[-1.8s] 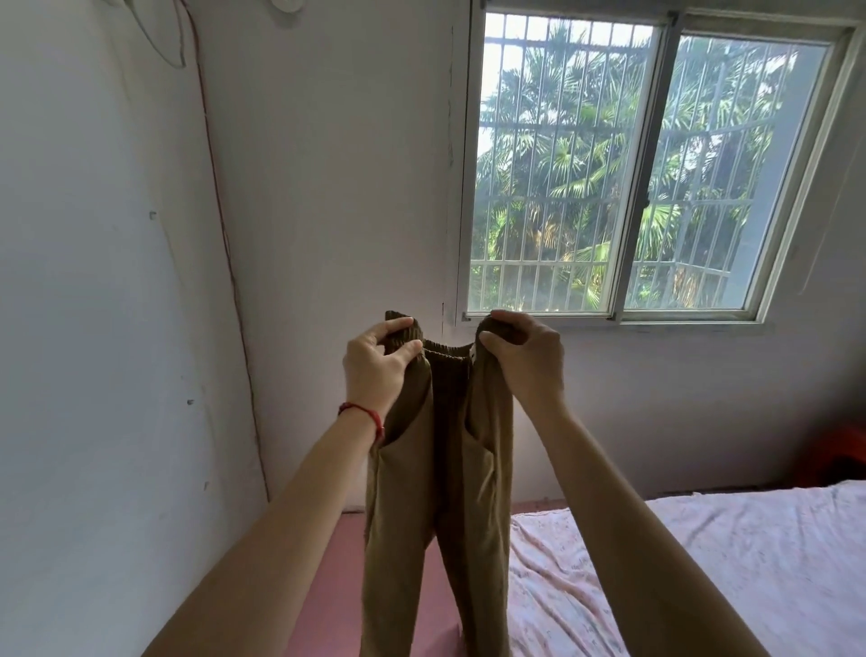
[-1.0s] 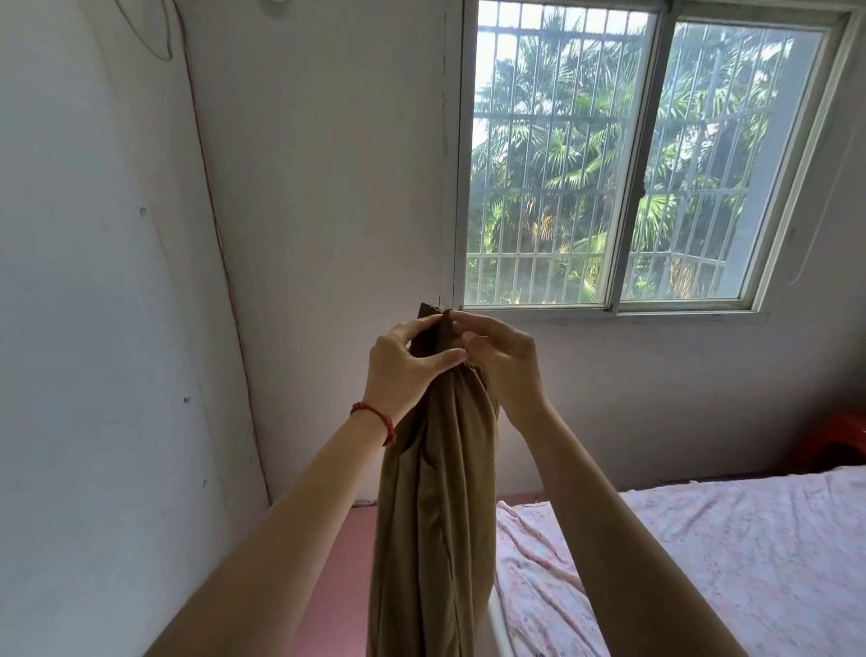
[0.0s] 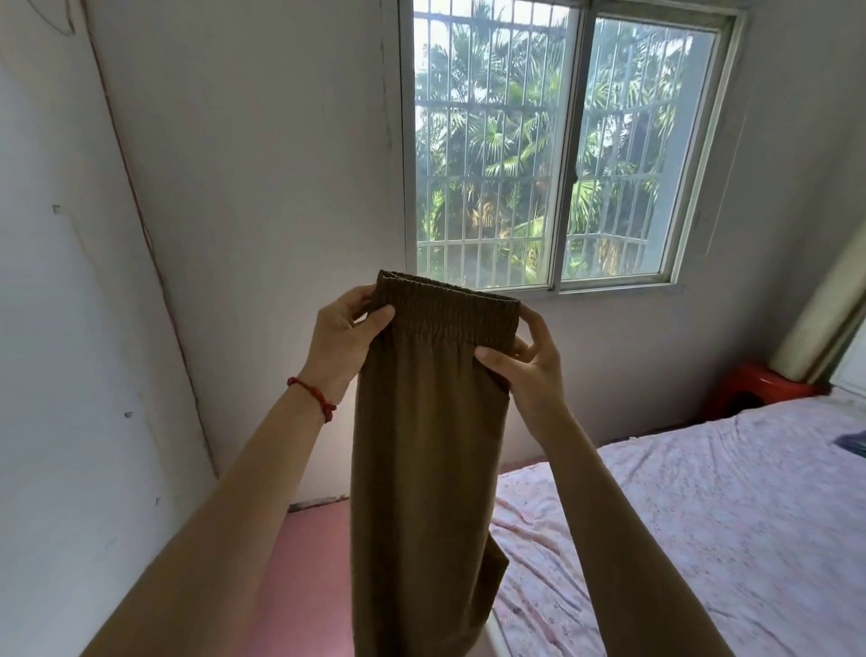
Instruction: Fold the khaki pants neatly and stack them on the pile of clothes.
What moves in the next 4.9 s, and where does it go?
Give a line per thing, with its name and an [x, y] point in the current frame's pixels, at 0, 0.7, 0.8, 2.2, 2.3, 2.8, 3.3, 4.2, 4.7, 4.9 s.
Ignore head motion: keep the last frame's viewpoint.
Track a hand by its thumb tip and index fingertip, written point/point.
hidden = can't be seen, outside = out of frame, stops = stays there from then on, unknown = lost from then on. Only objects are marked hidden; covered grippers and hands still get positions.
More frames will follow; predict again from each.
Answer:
khaki pants: [425, 474] outside outside outside outside outside outside outside outside outside
left hand: [391, 307]/[393, 283] [610, 425]/[644, 402] [688, 492]/[727, 450] outside outside [729, 656]/[727, 651] outside outside outside outside
right hand: [476, 350]/[498, 306] [739, 615]/[736, 585] outside outside outside outside outside outside outside outside

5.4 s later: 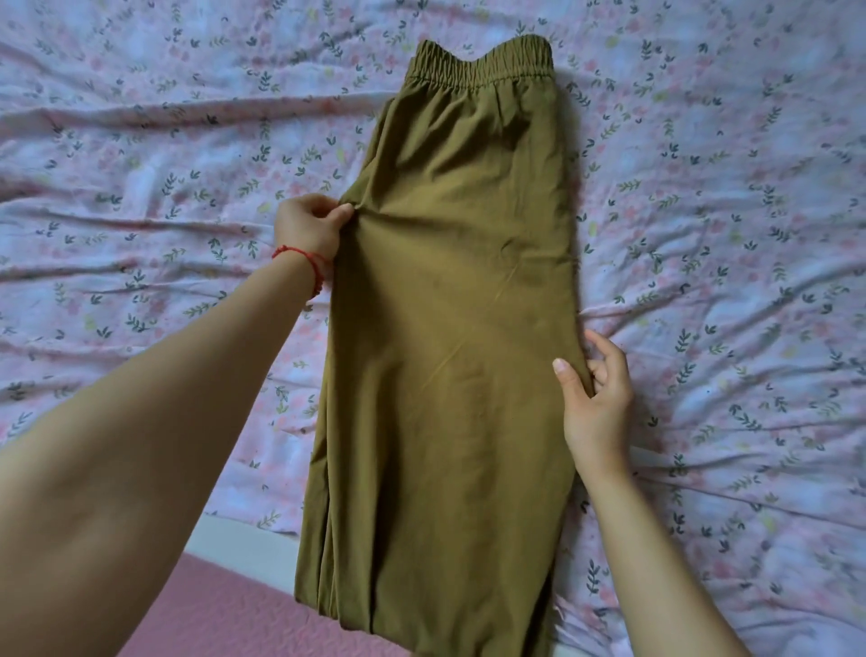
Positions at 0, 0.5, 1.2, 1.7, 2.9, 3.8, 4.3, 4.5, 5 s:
khaki pants: [453, 366] [454, 377] [459, 406] [465, 427] [462, 446] [458, 447] [450, 518] [447, 548] [418, 624]
left hand: [351, 203]/[351, 212] [350, 339]/[351, 320] [356, 508]/[341, 456] [322, 543]/[328, 527] [317, 574]/[322, 579] [323, 604]/[295, 596] [330, 650]/[316, 600] outside/[309, 615] outside
right hand: [557, 360]/[578, 330] [558, 400]/[585, 363] [517, 524]/[537, 484] [537, 557]/[575, 510] [576, 589]/[574, 585] [534, 597]/[562, 554] outside/[528, 654] outside outside

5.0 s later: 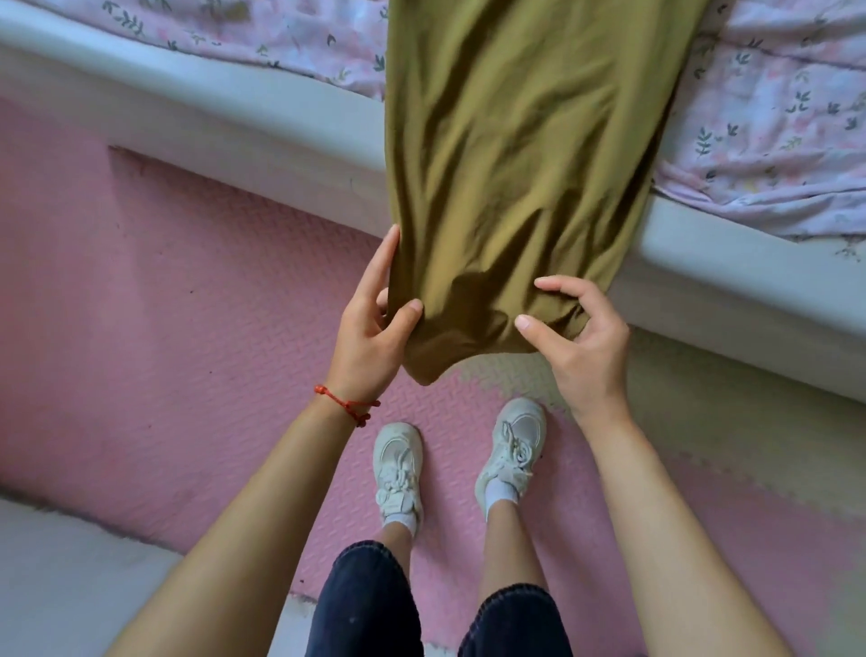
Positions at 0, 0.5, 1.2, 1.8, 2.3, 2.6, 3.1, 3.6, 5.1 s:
khaki pants: [521, 135] [514, 188] [543, 63] outside outside outside outside outside outside
left hand: [419, 304]/[399, 229] [412, 393]/[421, 347] [400, 397]/[408, 363] outside outside outside outside outside outside
right hand: [519, 317]/[537, 282] [511, 424]/[526, 404] [555, 444]/[578, 423] outside outside outside outside outside outside

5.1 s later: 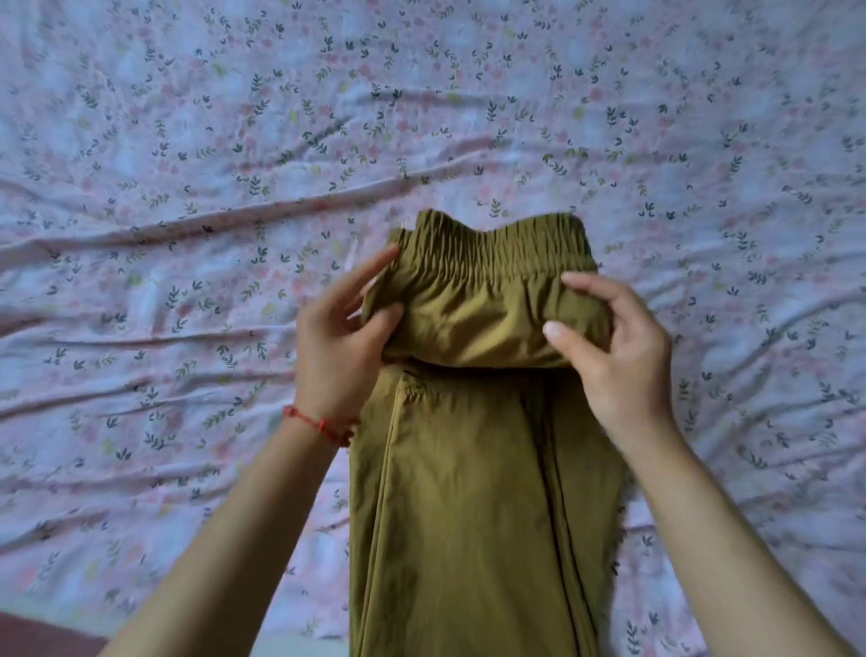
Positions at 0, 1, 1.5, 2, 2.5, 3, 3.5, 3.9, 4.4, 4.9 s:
khaki pants: [484, 420] [477, 563] [485, 595] [474, 525] [475, 534] [472, 550] outside hidden hidden hidden
left hand: [395, 310]/[390, 244] [416, 470]/[412, 426] outside/[426, 628] [471, 596]/[455, 516] [391, 528]/[357, 485] [402, 559]/[380, 496] outside/[401, 626] unknown
right hand: [546, 323]/[563, 275] [544, 479]/[566, 440] outside/[544, 650] [474, 584]/[474, 519] [562, 539]/[590, 497] [537, 554]/[571, 501] outside unknown

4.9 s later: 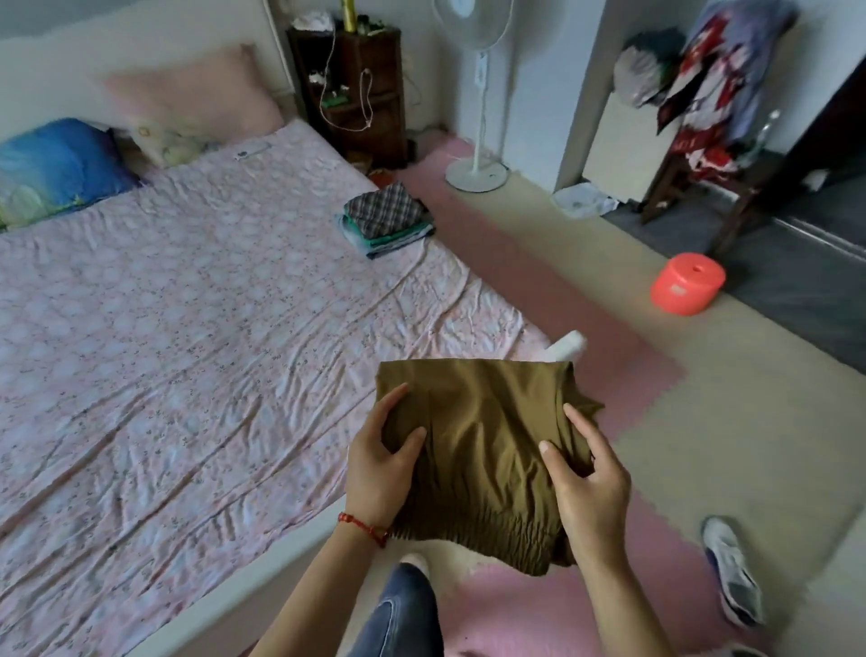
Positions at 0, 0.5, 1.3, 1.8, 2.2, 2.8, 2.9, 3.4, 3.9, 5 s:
khaki pants: [480, 456] [622, 362] [764, 258] [748, 189] [694, 137] [607, 96] [596, 92] [512, 77] [442, 73] [383, 162]
left hand: [422, 426]/[411, 383] [583, 322]/[588, 287] [723, 233]/[723, 208] [713, 174]/[706, 156] [664, 128]/[654, 113] [584, 95]/[570, 84] [574, 92]/[559, 81] [492, 80]/[479, 70] [428, 79]/[414, 71] [387, 173]/[378, 179]
right hand: [541, 443]/[558, 403] [680, 370]/[707, 349] [810, 261]/[836, 241] [784, 186]/[800, 169] [722, 130]/[729, 114] [619, 85]/[616, 72] [606, 80]/[603, 66] [519, 67]/[514, 55] [442, 63]/[433, 54] [374, 154]/[360, 153]

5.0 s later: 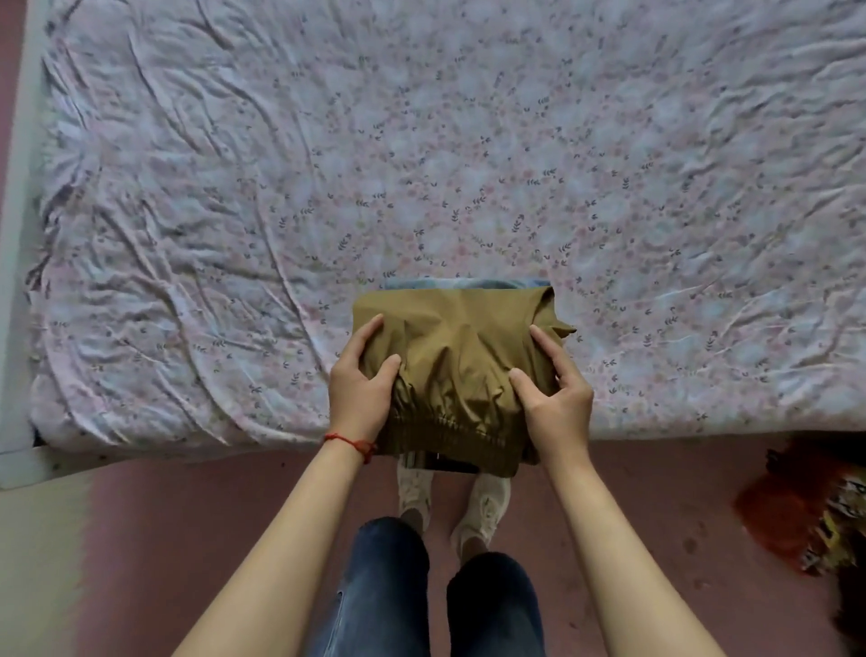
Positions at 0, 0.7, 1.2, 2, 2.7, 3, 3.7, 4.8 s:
khaki pants: [457, 373] [452, 356] [458, 369] [459, 365] [457, 362] [457, 361] [450, 396] [401, 435]
pile of folded clothes: [463, 283] [463, 283] [463, 283] [463, 283] [491, 299] [501, 305] [493, 332] hidden
left hand: [398, 353]/[384, 314] [409, 378]/[404, 342] [408, 374]/[389, 339] [406, 331]/[381, 299] [412, 350]/[393, 317] [412, 345]/[395, 311] [410, 379]/[393, 344] [293, 351]/[232, 268]
right hand: [509, 369]/[526, 325] [485, 388]/[509, 346] [501, 383]/[532, 351] [522, 331]/[555, 307] [497, 358]/[521, 333] [496, 357]/[517, 329] [494, 389]/[515, 363] [518, 369]/[580, 300]

